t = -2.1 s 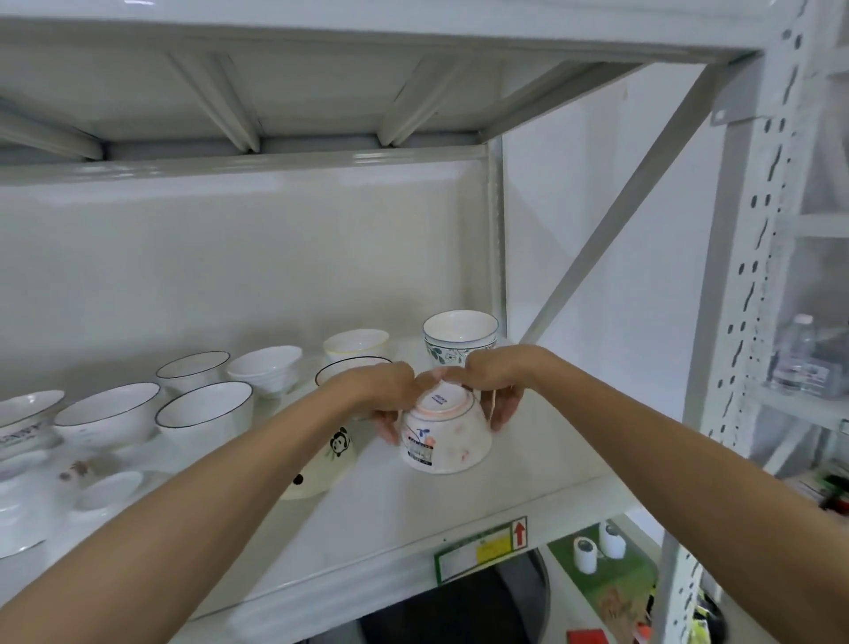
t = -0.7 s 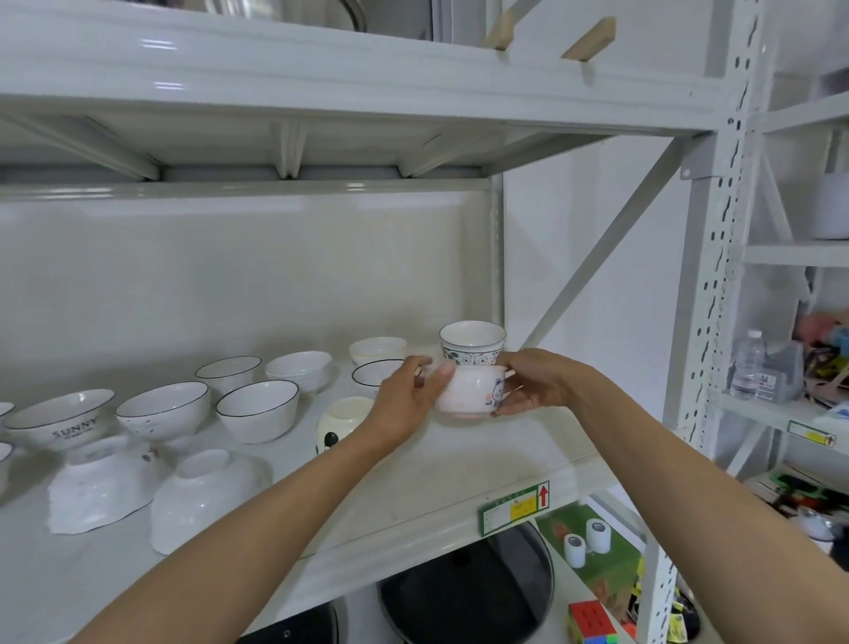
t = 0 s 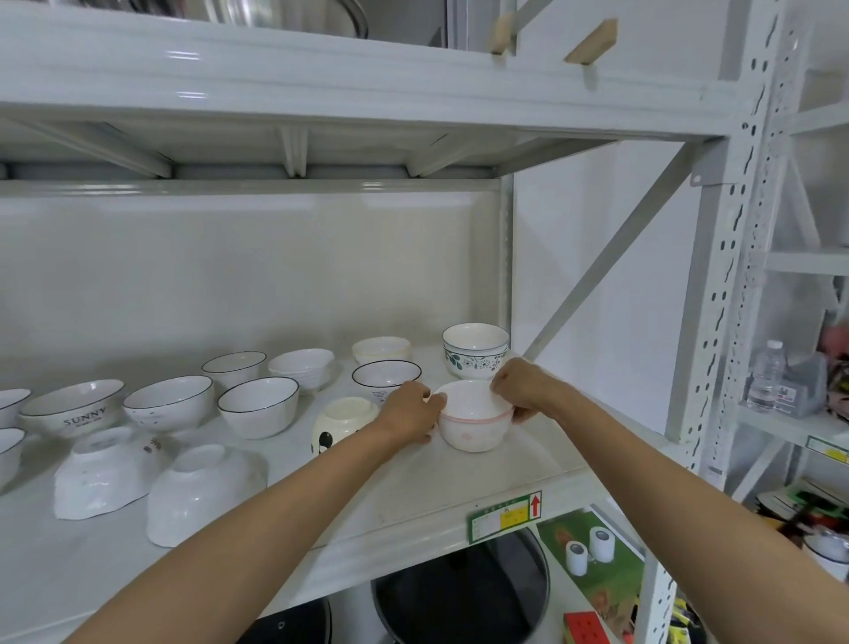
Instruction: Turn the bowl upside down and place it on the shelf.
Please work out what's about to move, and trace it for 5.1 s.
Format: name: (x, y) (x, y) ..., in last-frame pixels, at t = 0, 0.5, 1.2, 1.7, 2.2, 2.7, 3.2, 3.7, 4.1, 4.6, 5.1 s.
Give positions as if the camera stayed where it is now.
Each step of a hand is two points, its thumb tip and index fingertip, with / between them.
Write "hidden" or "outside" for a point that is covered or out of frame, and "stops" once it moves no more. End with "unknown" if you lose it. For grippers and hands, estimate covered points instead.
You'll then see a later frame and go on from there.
cream panda bowl: (342, 425) (350, 437) (333, 401) (339, 402) (344, 431) stops
white bowl with thick black rim: (202, 493) (202, 493) (202, 493) (202, 493) (202, 493) (202, 493) (197, 497) (175, 497) (100, 419) (45, 474) outside
left hand: (441, 394)/(440, 409) (327, 390)/(308, 415) (328, 384)/(291, 388) (335, 422)/(311, 373) (306, 428)/(309, 442) (297, 403)/(291, 415) (186, 444)/(164, 491) (186, 446)/(165, 485) (167, 425)/(134, 397) (161, 459)/(167, 412) (174, 497)/(179, 462)
right hand: (501, 386)/(494, 396) (369, 391)/(384, 410) (355, 364)/(353, 394) (372, 387)/(365, 404) (379, 419)/(365, 414) (365, 384)/(361, 385) (217, 434)/(245, 449) (210, 433)/(227, 453) (223, 343)/(226, 381) (249, 435)/(241, 444) (268, 437)/(248, 444)

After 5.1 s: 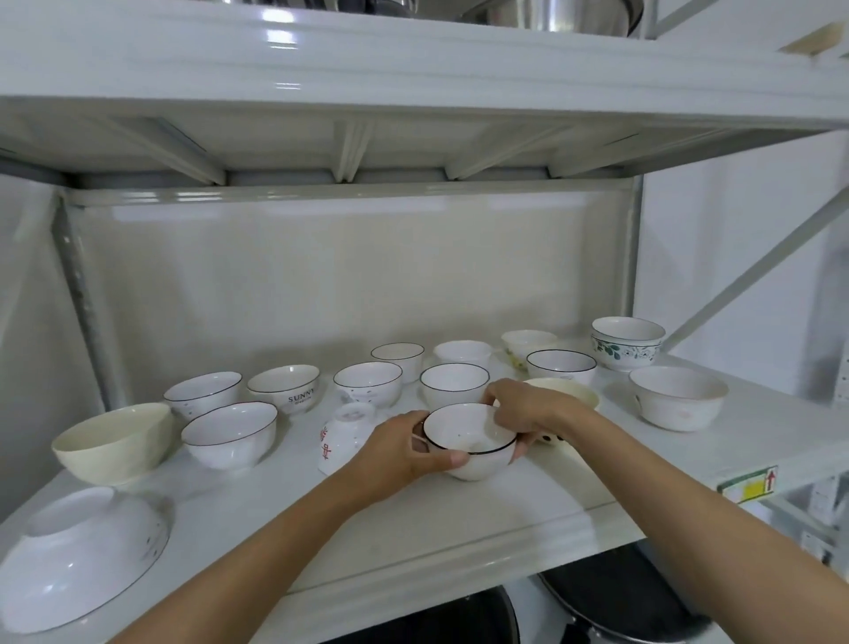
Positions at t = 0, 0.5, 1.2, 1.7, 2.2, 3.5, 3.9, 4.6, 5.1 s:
scalloped white bowl with red flowers: (349, 436) (359, 444) (355, 443) (339, 395) (355, 438) (366, 430) stops
white bowl with thin dark rim: (80, 558) (80, 558) (80, 558) (80, 558) (80, 558) (80, 558) (89, 551) (99, 477) (102, 504)
left hand: (465, 456)/(460, 427) (347, 401)/(327, 397) (338, 406)/(331, 441) (346, 424)/(307, 377) (311, 428)/(321, 429) (66, 456)/(38, 516) (34, 491)/(24, 583) (99, 489)/(15, 474) (72, 524)/outside
right hand: (514, 410)/(487, 417) (413, 375)/(413, 377) (366, 395)/(368, 413) (378, 351)/(373, 402) (399, 412)/(381, 421) (145, 477)/(161, 493) (108, 469)/(145, 509) (164, 403)/(150, 452) (149, 486)/(134, 488)

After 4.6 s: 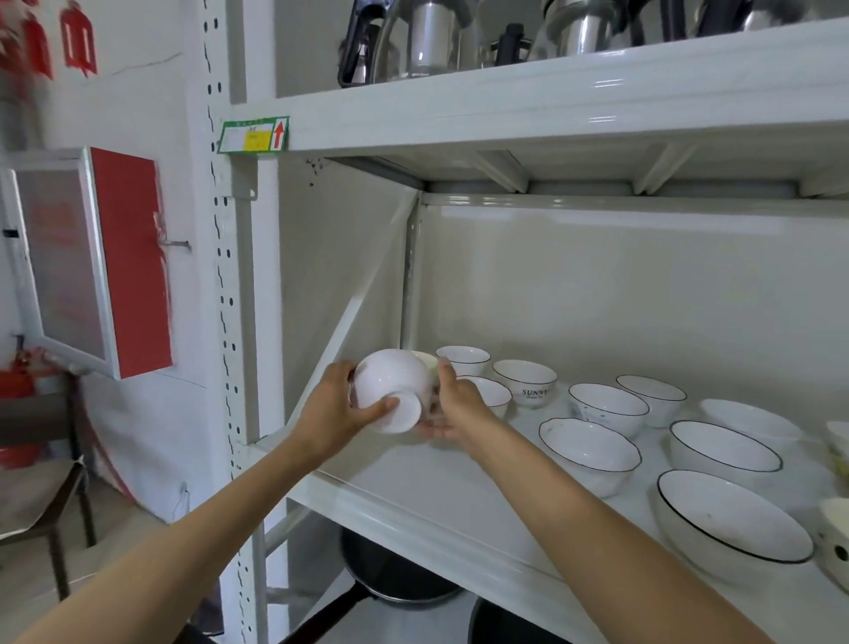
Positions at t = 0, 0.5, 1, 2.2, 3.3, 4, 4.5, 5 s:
white bowl with thin dark rim: (394, 390) (389, 407) (373, 413) (398, 346) (396, 356) stops
white bowl with blue pattern: (463, 360) (463, 360) (463, 360) (463, 360) (453, 359) (455, 311) (411, 330) (409, 346)
left hand: (395, 397)/(362, 368) (379, 412)/(353, 365) (355, 410)/(360, 422) (375, 345)/(376, 347) (433, 340)/(429, 346) (429, 301)/(431, 300) (379, 323)/(387, 324) (378, 339)/(377, 343)
right hand: (441, 357)/(423, 388) (417, 410)/(408, 407) (407, 413)/(399, 409) (437, 354)/(431, 354) (469, 356)/(465, 360) (470, 309)/(483, 310) (441, 329)/(435, 331) (439, 342)/(436, 341)

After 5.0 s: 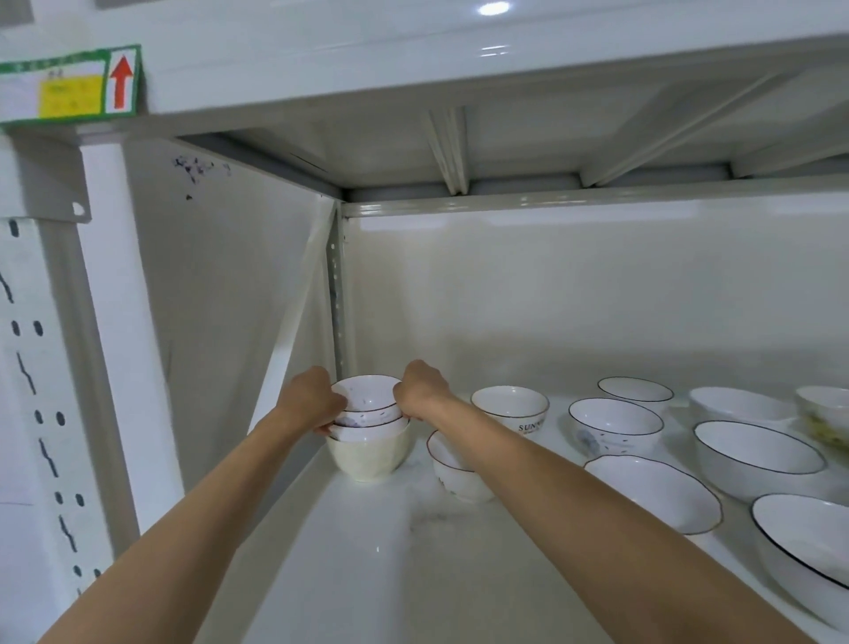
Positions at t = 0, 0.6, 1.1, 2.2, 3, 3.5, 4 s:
white bowl with red rim: (458, 467) (458, 467) (476, 459) (515, 387) (521, 401) (531, 403) (531, 403)
left hand: (327, 402)/(328, 408) (444, 380)/(436, 385) (430, 439)/(440, 449) (476, 387)/(484, 385) (491, 389)/(481, 378) (618, 471)/(582, 490) (593, 495)/(608, 506)
right hand: (410, 389)/(410, 390) (486, 388)/(492, 392) (514, 450)/(520, 453) (554, 383)/(554, 381) (557, 389)/(559, 393) (627, 464)/(641, 460) (648, 480)/(643, 482)

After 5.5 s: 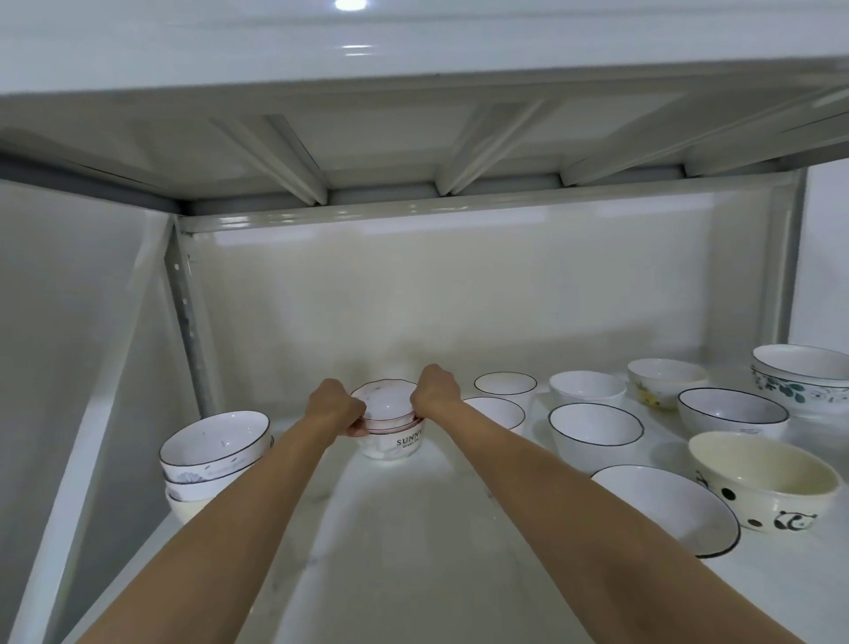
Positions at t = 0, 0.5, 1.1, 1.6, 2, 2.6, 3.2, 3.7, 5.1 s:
small ribbed white bowl with dark rim: (505, 389) (505, 389) (510, 383) (515, 378) (500, 348) (495, 394) (494, 410) hidden (464, 426)
white bowl with black rim: (596, 436) (596, 436) (596, 436) (596, 436) (596, 436) (596, 436) (596, 436) (596, 436) (499, 382)
left hand: (346, 412)/(349, 409) (419, 371)/(421, 362) (473, 380)/(477, 387) (487, 387)/(487, 383) (475, 357)/(470, 356) (455, 389)/(458, 390) (459, 417)/(457, 418) (540, 390)/(525, 397) (460, 389)/(466, 398)
right hand: (429, 398)/(426, 396) (461, 369)/(457, 370) (532, 384)/(528, 396) (519, 387)/(520, 383) (519, 353)/(524, 344) (527, 383)/(522, 375) (530, 397)/(526, 398) (553, 383)/(564, 388) (523, 366)/(525, 371)

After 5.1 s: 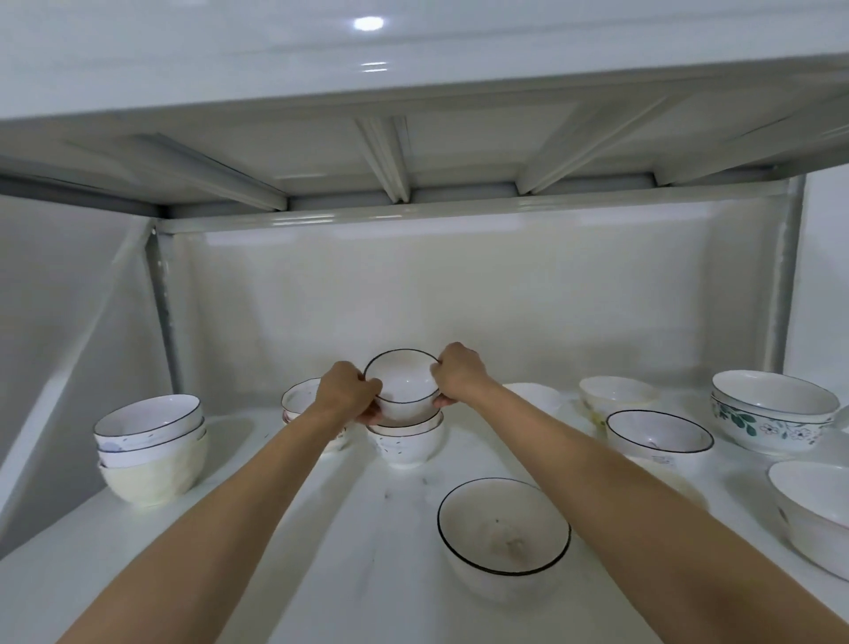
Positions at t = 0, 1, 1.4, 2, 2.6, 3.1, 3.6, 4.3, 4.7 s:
white bowl with thick black rim: (504, 538) (504, 538) (503, 536) (502, 465) (522, 369) (527, 385) (527, 396) stops
left hand: (368, 390)/(371, 399) (426, 396)/(406, 413) (485, 512)/(463, 550) (471, 447)/(476, 469) (498, 370)/(495, 369) (495, 388)/(498, 386) (497, 398)/(494, 398) (607, 415)/(593, 424) (629, 423)/(606, 445)
right hand: (444, 373)/(440, 377) (459, 396)/(466, 405) (500, 493)/(504, 500) (505, 441)/(519, 451) (562, 356)/(554, 360) (567, 389)/(566, 380) (570, 394)/(567, 385) (602, 390)/(618, 401) (680, 426)/(697, 423)

